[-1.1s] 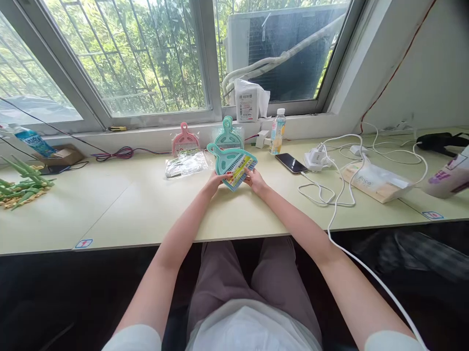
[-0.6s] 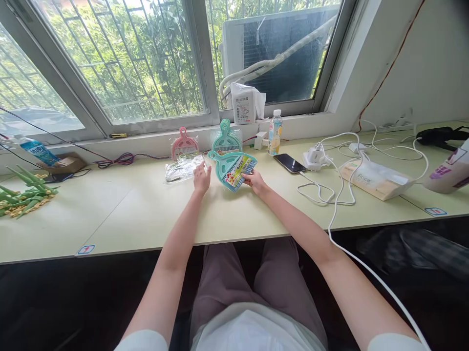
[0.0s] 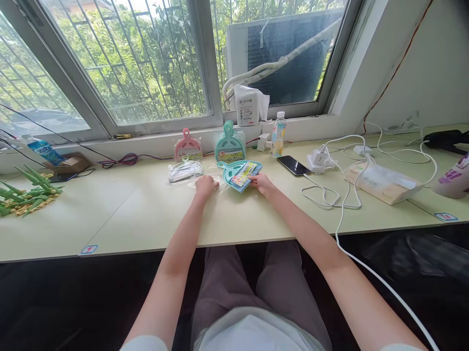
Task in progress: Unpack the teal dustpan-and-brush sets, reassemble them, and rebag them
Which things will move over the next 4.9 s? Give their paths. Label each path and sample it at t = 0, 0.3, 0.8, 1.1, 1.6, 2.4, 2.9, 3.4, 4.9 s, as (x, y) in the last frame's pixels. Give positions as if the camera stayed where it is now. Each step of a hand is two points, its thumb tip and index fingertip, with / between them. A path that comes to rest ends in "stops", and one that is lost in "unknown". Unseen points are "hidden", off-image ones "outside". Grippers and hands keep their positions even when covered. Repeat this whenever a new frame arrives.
teal dustpan-and-brush set with colorful label: (241, 175) (241, 173) (238, 178) (238, 176) (248, 173) (250, 171) (245, 177) (242, 177) (237, 159)
clear plastic bag: (204, 183) (204, 182) (201, 169) (202, 166) (191, 180) (197, 184) (198, 183) (194, 178) (214, 153)
left hand: (218, 183)/(214, 185) (220, 184)/(219, 184) (202, 171)/(205, 170) (207, 169)/(207, 166) (202, 177)/(207, 168) (216, 183)/(222, 177) (213, 185)/(221, 177) (203, 179)/(210, 170) (217, 162)/(223, 158)
right hand: (248, 178)/(249, 172) (250, 176)/(249, 171) (251, 179)/(248, 174) (249, 178)/(247, 172) (258, 174)/(256, 169) (258, 173)/(259, 168) (255, 177)/(254, 172) (253, 177)/(251, 172) (247, 168)/(249, 164)

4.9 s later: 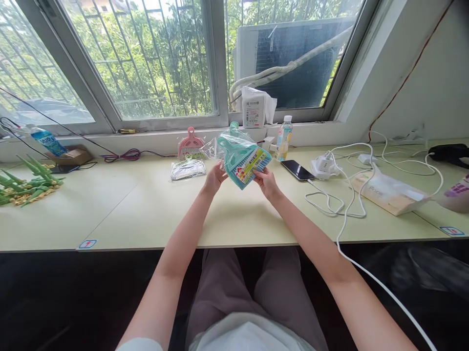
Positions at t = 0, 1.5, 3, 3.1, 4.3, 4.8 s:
teal dustpan-and-brush set with colorful label: (243, 161) (248, 155) (248, 156) (248, 156) (254, 156) (252, 157)
clear plastic bag: (220, 153) (241, 149) (241, 153) (242, 154) (251, 158) (250, 158)
left hand: (222, 162)/(228, 159) (239, 171)/(237, 168) (244, 171)/(238, 165) (245, 171)/(239, 166) (246, 171)/(248, 166) (246, 171)/(245, 166)
right hand: (252, 170)/(254, 166) (260, 163)/(258, 164) (261, 161)/(258, 164) (265, 159)/(259, 163) (260, 164)/(262, 158) (261, 164)/(261, 160)

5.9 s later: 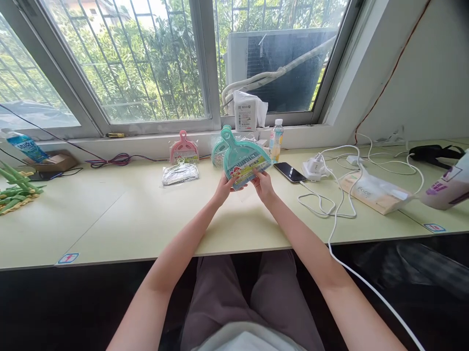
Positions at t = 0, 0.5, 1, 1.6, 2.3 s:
teal dustpan-and-brush set with colorful label: (243, 160) (236, 160) (231, 168) (236, 175) (242, 167)
clear plastic bag: (243, 162) (235, 162) (231, 171) (236, 178) (242, 170)
left hand: (240, 175)/(237, 169) (231, 175)/(229, 167) (220, 178)/(220, 173) (229, 186)/(233, 184) unknown
right hand: (253, 167)/(252, 165) (261, 169)/(260, 168) (256, 177)/(253, 165) (251, 176)/(251, 178) (256, 173)/(261, 170)

